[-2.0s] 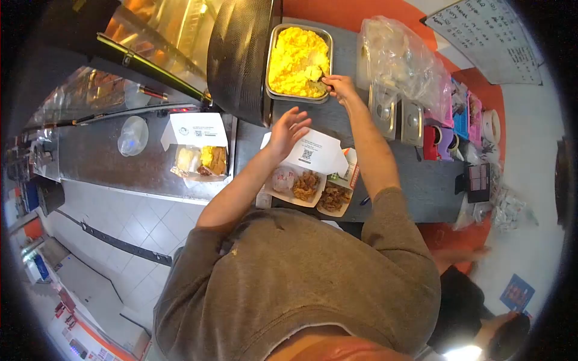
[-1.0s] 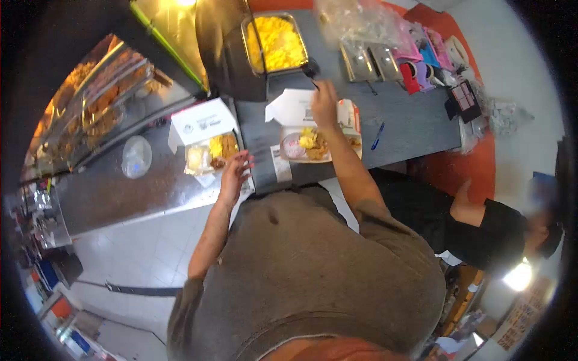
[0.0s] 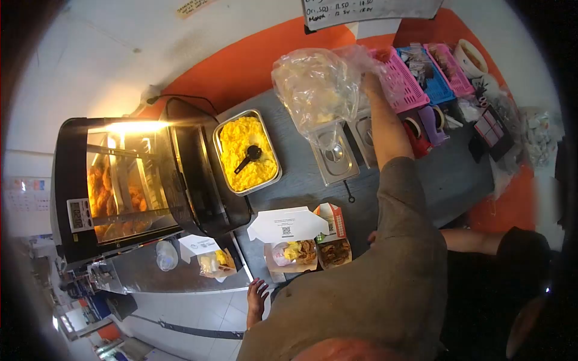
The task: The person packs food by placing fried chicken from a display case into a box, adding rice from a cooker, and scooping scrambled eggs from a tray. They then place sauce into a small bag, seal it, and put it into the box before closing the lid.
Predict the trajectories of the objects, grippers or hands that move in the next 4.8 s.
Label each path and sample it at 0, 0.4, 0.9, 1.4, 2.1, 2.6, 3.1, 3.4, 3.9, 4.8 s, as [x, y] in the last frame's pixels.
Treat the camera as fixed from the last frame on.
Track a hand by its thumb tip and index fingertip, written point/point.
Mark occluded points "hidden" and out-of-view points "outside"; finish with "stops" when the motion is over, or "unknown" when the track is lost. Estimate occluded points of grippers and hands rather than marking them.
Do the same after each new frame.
large printed meal box: [291, 247] [291, 247] [291, 247] [291, 246] [293, 255] [294, 248] [298, 246] [290, 259] [352, 219] [384, 200]
green sauce packet: hidden hidden [310, 219] [273, 258] hidden hidden hidden hidden hidden hidden
paper order receipt: [276, 274] [276, 274] [276, 274] [276, 274] [276, 274] [276, 274] [276, 274] [276, 274] [333, 236] [359, 215]
left hand: [256, 284]/[258, 279] [255, 290]/[259, 285] [260, 282]/[260, 276] [256, 252]/[252, 243] [280, 266]/[268, 253] [268, 260]/[270, 251] [275, 255]/[271, 244] [272, 264]/[264, 253] [336, 247]/[329, 228] [310, 248]/[300, 238]
right hand: [362, 73]/[363, 71] [362, 75]/[361, 69] [303, 214]/[303, 208] [318, 224]/[330, 210] [310, 261]/[311, 253] [314, 243]/[316, 237] [316, 243]/[319, 233] [300, 277]/[289, 261] [358, 240]/[351, 226] [375, 139]/[378, 136]

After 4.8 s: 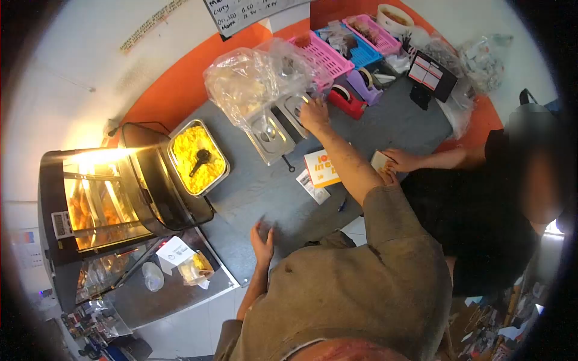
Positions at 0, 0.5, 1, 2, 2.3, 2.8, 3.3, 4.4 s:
steel pan lid: [296, 112] [249, 215] [264, 213] [268, 171] [306, 122] [305, 113] [301, 116] [301, 116]
small clear zip bag: hidden hidden hidden hidden [382, 74] [335, 82] [245, 246] [217, 285]
left hand: [272, 230]/[261, 222] [257, 241]/[250, 238] [238, 255]/[238, 256] [270, 159]/[267, 158] [303, 110]/[299, 113] [312, 115]/[306, 112] [239, 243]/[240, 237] [219, 294]/[221, 293]
right hand: [303, 111]/[306, 108] [253, 207]/[255, 203] [331, 30]/[330, 31] [385, 78]/[385, 77] [387, 72]/[388, 71] [340, 90]/[345, 78] [249, 241]/[247, 234] [221, 295]/[228, 290]

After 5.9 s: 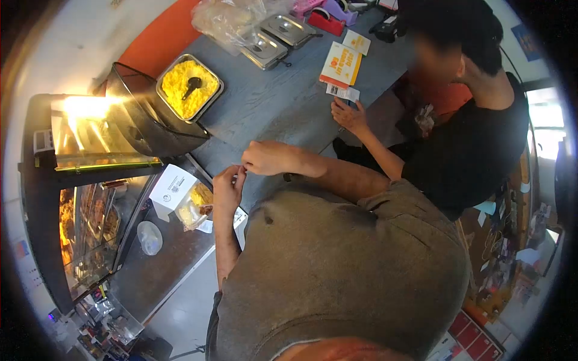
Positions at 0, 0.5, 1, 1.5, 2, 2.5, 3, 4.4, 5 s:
small clear zip bag: [242, 171] [250, 176] [261, 172] hidden hidden hidden hidden [256, 115] [258, 121]
left hand: [244, 168]/[243, 169] [255, 177]/[250, 178] [264, 174]/[263, 177] [282, 169]/[279, 169] [281, 154]/[280, 157] [284, 160]/[282, 160] [283, 157]/[281, 158] [256, 117]/[254, 122] [262, 128]/[256, 116]
right hand: [248, 167]/[253, 164] [250, 177]/[257, 176] [266, 176]/[270, 173] [276, 167]/[280, 168] [282, 154]/[285, 155] [285, 156]/[287, 155] [280, 152]/[286, 153] [260, 116]/[260, 111] [254, 113]/[257, 109]

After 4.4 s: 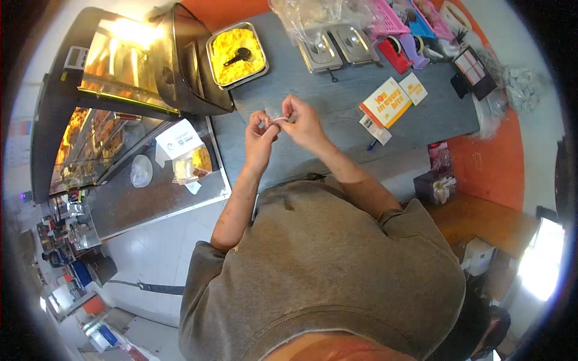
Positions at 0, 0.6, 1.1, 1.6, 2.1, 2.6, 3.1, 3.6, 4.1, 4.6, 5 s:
steel pan lid: [319, 51] [319, 51] [320, 51] [350, 40] [356, 44] stops
small clear zip bag: [275, 118] [276, 124] [266, 135] [272, 110] [286, 92] [274, 103] [273, 97] [270, 98] [268, 99] [277, 70] [281, 64]
long black sauce ladle: [332, 76] [332, 76] [332, 76] [332, 76] [323, 58] [336, 64] [335, 76] [330, 70] [333, 73] [336, 71] [340, 66]
left hand: [274, 120]/[270, 124] [276, 131]/[275, 118] [277, 139]/[274, 130] [281, 117]/[276, 109] [293, 97]/[291, 93] [282, 107]/[280, 101] [280, 101]/[277, 96] [276, 102]/[275, 97] [273, 101]/[272, 97] [283, 73]/[281, 70] [287, 68]/[285, 64]
right hand: [279, 121]/[281, 117] [276, 114]/[281, 111] [317, 48]/[324, 47] [340, 46]/[349, 41] [326, 54]/[325, 51] [341, 53]/[339, 57] [355, 72]/[350, 75] [343, 62]/[341, 66] [354, 72]/[349, 76] [360, 73]/[355, 75] [363, 67]/[359, 70]

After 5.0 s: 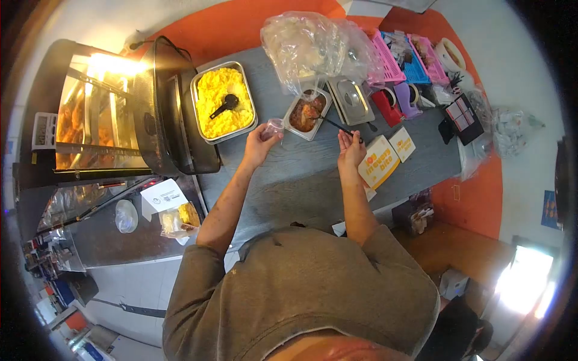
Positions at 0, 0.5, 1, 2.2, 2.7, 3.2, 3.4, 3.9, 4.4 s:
small clear zip bag: [274, 129] [300, 110] [303, 111] [271, 178] [260, 242] [260, 262] [263, 273] [316, 248] [392, 210]
long black sauce ladle: [332, 124] [340, 108] [322, 111] [312, 132] stops
left hand: [281, 135]/[277, 128] [304, 119]/[302, 109] [306, 117]/[305, 108] [264, 177]/[274, 171] [246, 240]/[242, 238] [261, 261]/[253, 256] [262, 264]/[253, 253] [314, 242]/[312, 231] [390, 203]/[390, 202]
right hand: [358, 131]/[353, 133] [375, 115]/[369, 117] [336, 113]/[338, 111] [283, 176]/[280, 175] [273, 241]/[271, 239] [276, 264]/[274, 259] [282, 275]/[282, 269] [331, 254]/[332, 248] [400, 214]/[399, 208]

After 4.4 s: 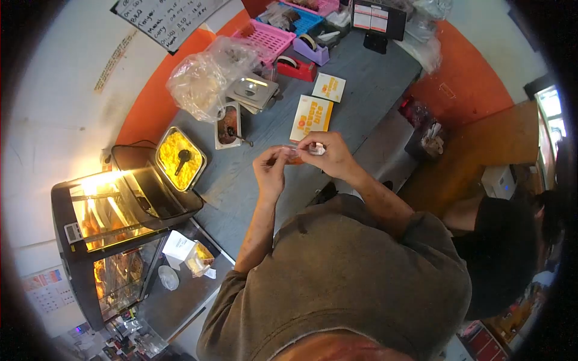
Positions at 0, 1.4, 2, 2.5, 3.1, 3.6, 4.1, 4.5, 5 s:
large printed meal box: [312, 118] [310, 114] [299, 118] [298, 121] [306, 118] [306, 116] [298, 119] [295, 124] [278, 137]
small clear zip bag: [293, 154] [306, 136] hidden hidden hidden hidden hidden hidden hidden
left hand: [287, 150]/[289, 149] [307, 131]/[300, 114] [276, 128]/[277, 128] [289, 135]/[274, 124] [278, 135]/[272, 121] [276, 134]/[272, 124] [273, 134]/[281, 131] [284, 133]/[279, 128] [224, 236]/[220, 237]
right hand: [300, 153]/[298, 148] [328, 109]/[326, 106] [318, 113]/[320, 108] [319, 128]/[319, 108] [318, 130]/[312, 117] [320, 127]/[314, 113] [321, 128]/[311, 114] [316, 133]/[306, 120] [300, 146]/[296, 138]

